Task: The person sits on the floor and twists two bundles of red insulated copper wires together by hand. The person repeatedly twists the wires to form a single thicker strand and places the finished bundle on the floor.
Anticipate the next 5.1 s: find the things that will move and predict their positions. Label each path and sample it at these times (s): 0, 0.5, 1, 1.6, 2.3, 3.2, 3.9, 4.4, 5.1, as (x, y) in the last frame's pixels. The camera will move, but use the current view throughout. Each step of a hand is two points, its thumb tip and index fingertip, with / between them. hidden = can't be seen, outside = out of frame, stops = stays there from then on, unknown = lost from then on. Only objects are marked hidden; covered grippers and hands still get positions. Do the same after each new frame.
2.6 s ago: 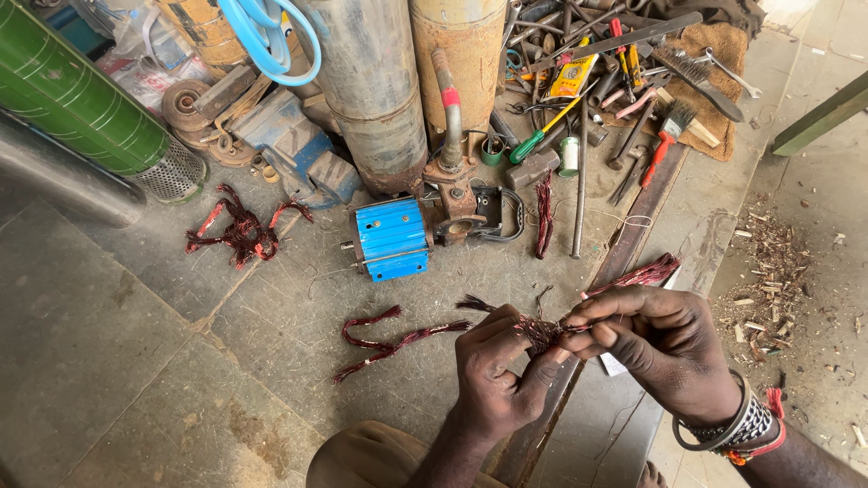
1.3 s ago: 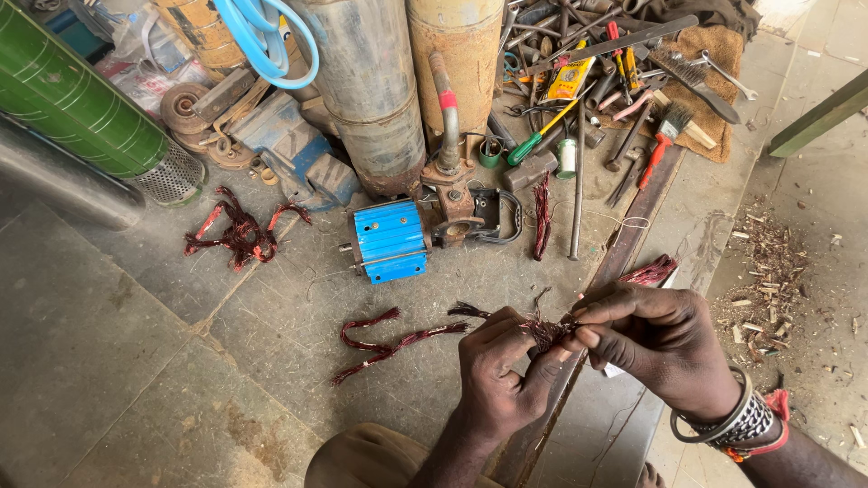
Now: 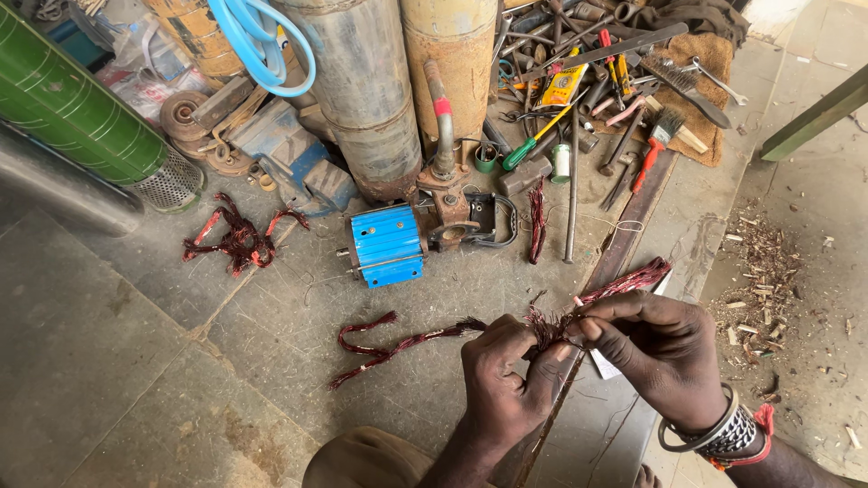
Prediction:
left hand: (566, 344)/(536, 362) (557, 336)/(550, 340) (551, 340)/(548, 342) (566, 352)/(561, 352) (574, 355)/(570, 351) (565, 351)/(555, 352) (550, 342)/(534, 356) (562, 345)/(542, 354) (569, 347)/(547, 360)
right hand: (595, 334)/(589, 317) (585, 345)/(577, 333) (581, 358)/(571, 345) (589, 338)/(583, 336) (580, 349)/(577, 343) (592, 360)/(580, 349) (593, 362)/(584, 337) (581, 354)/(576, 315) (594, 343)/(604, 336)

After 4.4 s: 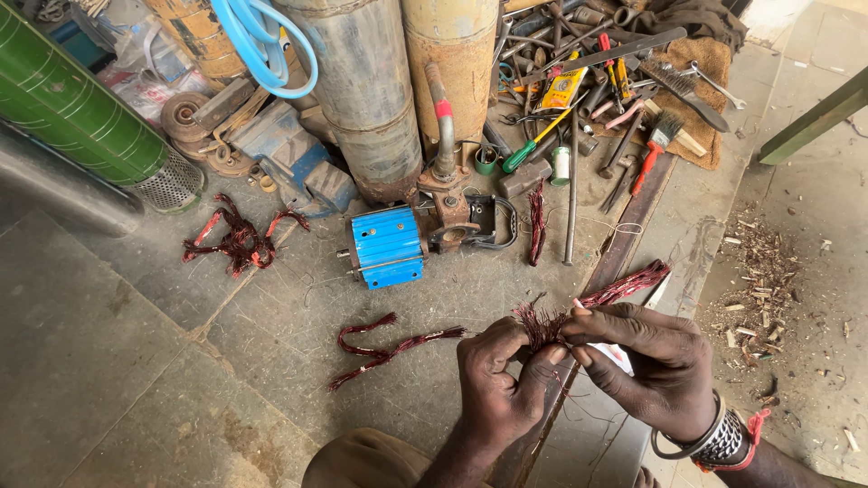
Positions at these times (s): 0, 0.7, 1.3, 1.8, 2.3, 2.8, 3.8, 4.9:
frayed red copper wire bundle: (542, 332) (550, 333) (550, 332) (549, 332) (539, 331) (558, 337) (553, 343) (568, 352)
left hand: (562, 346)/(542, 354) (569, 348)/(547, 361) (568, 347)/(543, 365) (568, 346)/(543, 366) (553, 341)/(534, 358) (574, 353)/(550, 361) (571, 357)/(552, 366) (583, 371)/(575, 364)
right hand: (581, 355)/(576, 316) (594, 344)/(604, 337) (588, 348)/(584, 309) (582, 349)/(581, 313) (594, 363)/(592, 364) (588, 334)/(584, 325) (592, 353)/(588, 348) (591, 337)/(583, 320)

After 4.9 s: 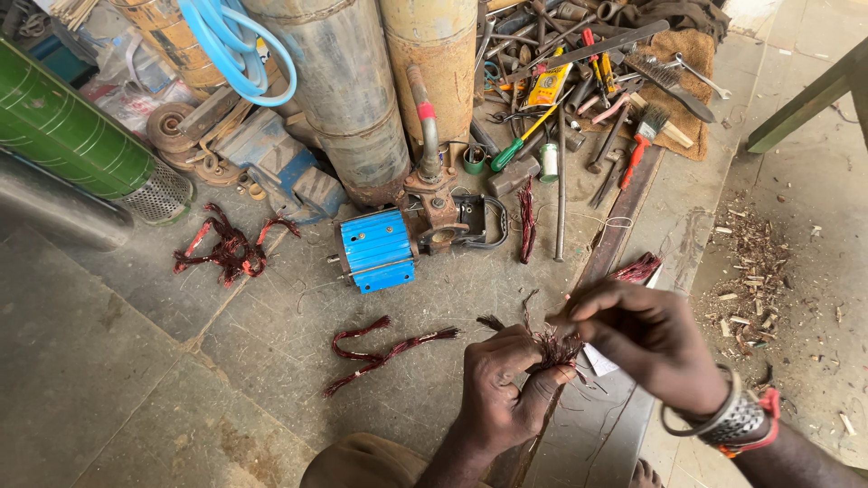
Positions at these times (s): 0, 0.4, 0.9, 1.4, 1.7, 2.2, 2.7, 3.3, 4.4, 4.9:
left hand: (570, 369)/(562, 362) (577, 371)/(566, 365) (579, 377)/(563, 375) (581, 383)/(563, 380) (580, 383)/(577, 367) (578, 385)/(570, 379) (578, 383)/(572, 379) (568, 368)/(562, 369) (573, 366)/(570, 370) (572, 368)/(557, 378)
right hand: (578, 335)/(570, 318) (597, 341)/(575, 330) (600, 342)/(581, 331) (597, 344)/(575, 326) (589, 358)/(579, 352) (598, 352)/(584, 341) (584, 359)/(577, 347) (591, 355)/(588, 335) (592, 354)/(604, 346) (588, 367)/(596, 361)

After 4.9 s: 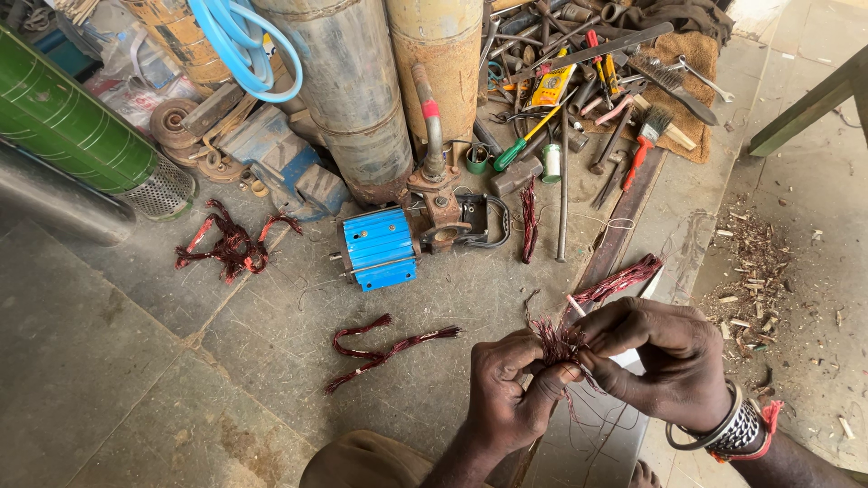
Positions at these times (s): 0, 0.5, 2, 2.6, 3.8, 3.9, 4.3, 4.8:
right hand: (590, 365)/(598, 359) (591, 362)/(593, 335) (591, 360)/(588, 333) (592, 361)/(596, 335) (589, 358)/(587, 335) (587, 358)/(587, 335) (587, 359)/(593, 344) (589, 362)/(593, 335)

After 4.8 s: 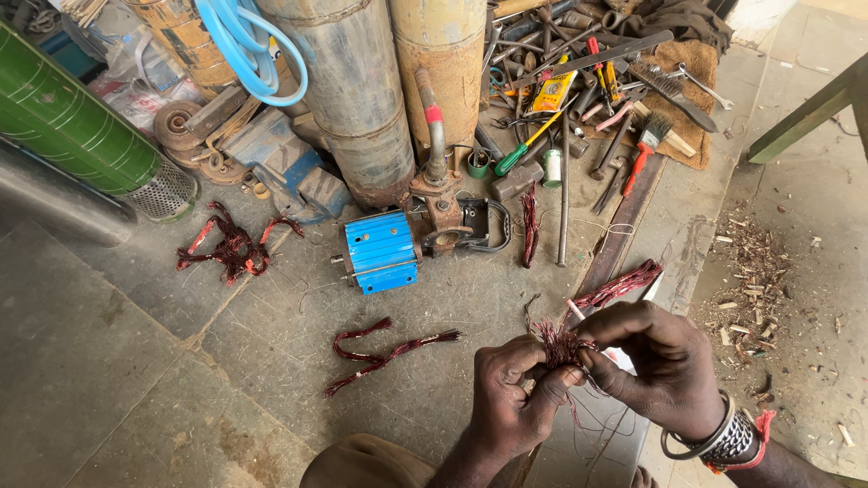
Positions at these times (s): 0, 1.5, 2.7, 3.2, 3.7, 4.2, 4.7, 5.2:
right hand: (591, 365)/(595, 338) (581, 362)/(571, 343) (590, 369)/(577, 344) (585, 363)/(580, 352) (589, 355)/(585, 350) (588, 354)/(580, 349) (600, 358)/(591, 341) (592, 370)/(594, 343)

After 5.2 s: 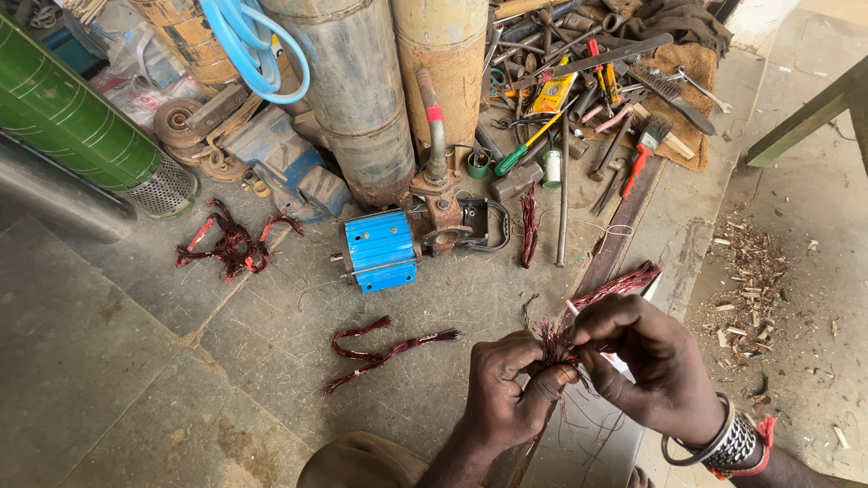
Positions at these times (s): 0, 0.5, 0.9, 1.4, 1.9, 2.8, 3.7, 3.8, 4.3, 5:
frayed red copper wire bundle: (556, 348) (555, 348) (556, 348) (555, 349) (557, 351) (535, 349) (539, 339) (533, 334) stops
left hand: (573, 371)/(559, 374) (572, 370)/(559, 373) (571, 369)/(560, 372) (571, 370)/(560, 369) (573, 371)/(557, 376) (555, 362)/(548, 360) (554, 350)/(550, 359) (551, 346)/(549, 353) stops
right hand: (591, 368)/(593, 340) (586, 368)/(588, 350) (584, 366)/(585, 345) (581, 367)/(577, 340) (582, 367)/(580, 344) (589, 369)/(609, 363) (571, 356)/(569, 351) (565, 359)/(567, 352) (564, 358)/(561, 337) (567, 360)/(567, 346)

